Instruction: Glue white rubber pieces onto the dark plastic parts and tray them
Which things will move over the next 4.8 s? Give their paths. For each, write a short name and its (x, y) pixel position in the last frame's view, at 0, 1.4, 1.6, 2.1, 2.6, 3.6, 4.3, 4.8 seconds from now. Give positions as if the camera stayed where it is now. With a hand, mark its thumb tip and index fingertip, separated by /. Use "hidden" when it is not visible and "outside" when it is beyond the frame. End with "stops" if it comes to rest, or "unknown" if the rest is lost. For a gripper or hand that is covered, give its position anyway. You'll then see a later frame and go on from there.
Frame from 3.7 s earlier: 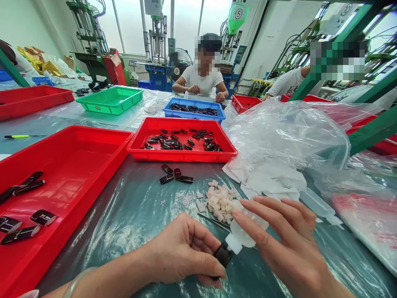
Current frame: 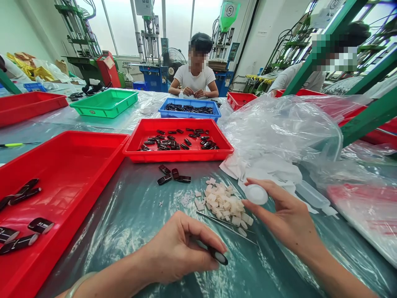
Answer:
translucent glue bottle: (255, 194) (243, 229) (243, 229) (245, 231) (261, 193) (254, 187) stops
dark plastic part: (216, 254) (217, 251) (218, 251) (219, 253) (217, 256) (211, 246) stops
left hand: (225, 272)/(229, 255) (232, 267)/(230, 263) (232, 268)/(231, 261) (234, 276)/(231, 263) (222, 270)/(228, 261) (215, 258)/(218, 254) (216, 259)/(222, 259) (216, 258)/(222, 256)
right hand: (248, 197)/(245, 183) (254, 224)/(232, 216) (254, 225)/(232, 217) (256, 220)/(233, 218) (250, 197)/(250, 184) (255, 215)/(254, 220) (222, 245)/(209, 248) (224, 252)/(207, 247)

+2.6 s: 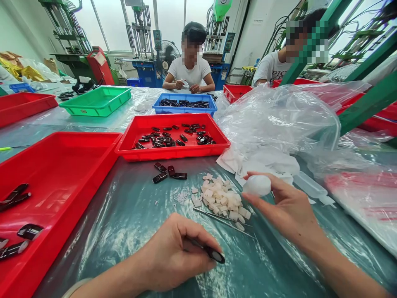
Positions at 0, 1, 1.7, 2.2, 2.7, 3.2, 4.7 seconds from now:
translucent glue bottle: (257, 186) (250, 181) stops
dark plastic part: (213, 253) (208, 243) (206, 243) (207, 242) (206, 244) stops
left hand: (218, 267)/(224, 258) (212, 255)/(215, 250) (212, 255)/(219, 255) (212, 255)/(219, 252) (213, 256)/(216, 257) (213, 256)/(209, 253) (211, 256)/(214, 257)
right hand: (246, 191)/(246, 177) (251, 209)/(251, 214) (218, 242)/(204, 246) (220, 248)/(202, 246) (218, 243)/(206, 248) (183, 193)/(187, 192) (211, 234)/(217, 240)

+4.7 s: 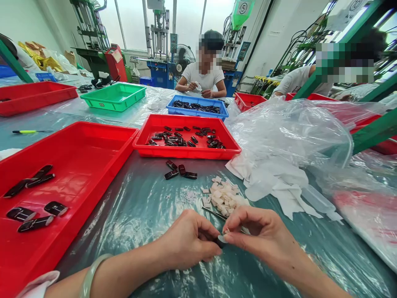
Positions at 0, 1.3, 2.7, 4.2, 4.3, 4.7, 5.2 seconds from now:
dark plastic part: (218, 243) (217, 242) (218, 237) (50, 200) (61, 192) (101, 165) (101, 165)
dark plastic part: (171, 175) (171, 175) (171, 175) (171, 175) (171, 175) (183, 185) (207, 206)
small white rubber piece: (222, 238) (220, 239) (219, 236) (62, 191) (70, 187) (96, 171) (96, 171)
left hand: (221, 252)/(222, 254) (221, 252)/(226, 254) (222, 248)/(225, 251) (45, 199)/(44, 209) unknown
right hand: (223, 231)/(229, 237) (231, 245)/(215, 238) (229, 239)/(217, 230) (223, 253)/(217, 235) (222, 252)/(217, 235) (227, 252)/(220, 242) (232, 243)/(226, 227)

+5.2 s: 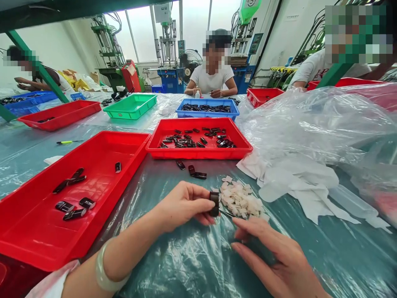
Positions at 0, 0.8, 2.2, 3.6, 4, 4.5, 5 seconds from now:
translucent glue bottle: (274, 190) (274, 190) (272, 186) (257, 227) stops
dark plastic part: (214, 204) (221, 224) (224, 226) (234, 248) stops
left hand: (214, 202)/(217, 208) (225, 209)/(226, 230) (225, 206)/(230, 232) (238, 262)/(239, 265) (238, 264)/(238, 266) (237, 263)/(239, 262) (238, 263)/(241, 266)
right hand: (240, 241)/(232, 224) (270, 208)/(275, 192) (260, 189)/(264, 180) (268, 222)/(246, 218) (268, 223)/(248, 220) stops

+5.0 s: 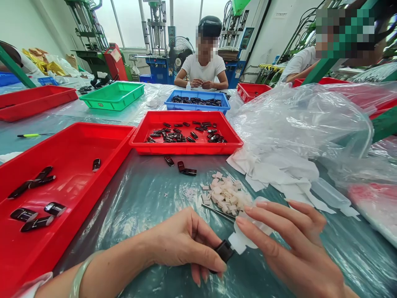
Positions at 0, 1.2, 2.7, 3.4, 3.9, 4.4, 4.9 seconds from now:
translucent glue bottle: (250, 229) (248, 229) (250, 227) (268, 188) (264, 184) stops
dark plastic part: (224, 252) (227, 257) (223, 247) (220, 237) (215, 238) (212, 236) (214, 243)
left hand: (229, 270)/(232, 272) (233, 274)/(232, 277) (230, 268)/(231, 267) (230, 253)/(228, 248) (222, 254)/(224, 250) (219, 251)/(222, 247) (219, 256)/(230, 254)
right hand: (258, 224)/(238, 223) (258, 221)/(239, 221) (265, 217)/(241, 218) (255, 192)/(260, 181) (254, 186)/(265, 169) (232, 210)/(231, 210) (240, 213)/(235, 210)

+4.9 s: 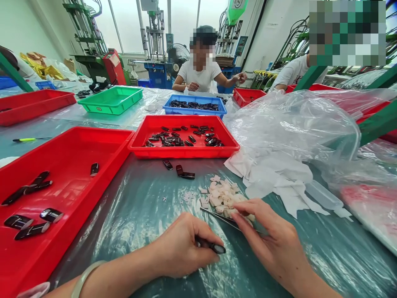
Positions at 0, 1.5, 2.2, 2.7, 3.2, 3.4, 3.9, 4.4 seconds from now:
left hand: (217, 260)/(229, 257) (218, 254)/(213, 266) (214, 258)/(208, 265) (215, 256)/(215, 263) (214, 257)/(216, 263) (215, 256)/(222, 262) (214, 255)/(212, 263) (213, 254)/(223, 260)
right hand: (237, 215)/(233, 213) (229, 252)/(217, 253) (185, 199)/(184, 206) (171, 193)/(172, 195) (227, 243)/(221, 249) (229, 247)/(219, 248) (228, 245)/(217, 244) (229, 250)/(215, 244)

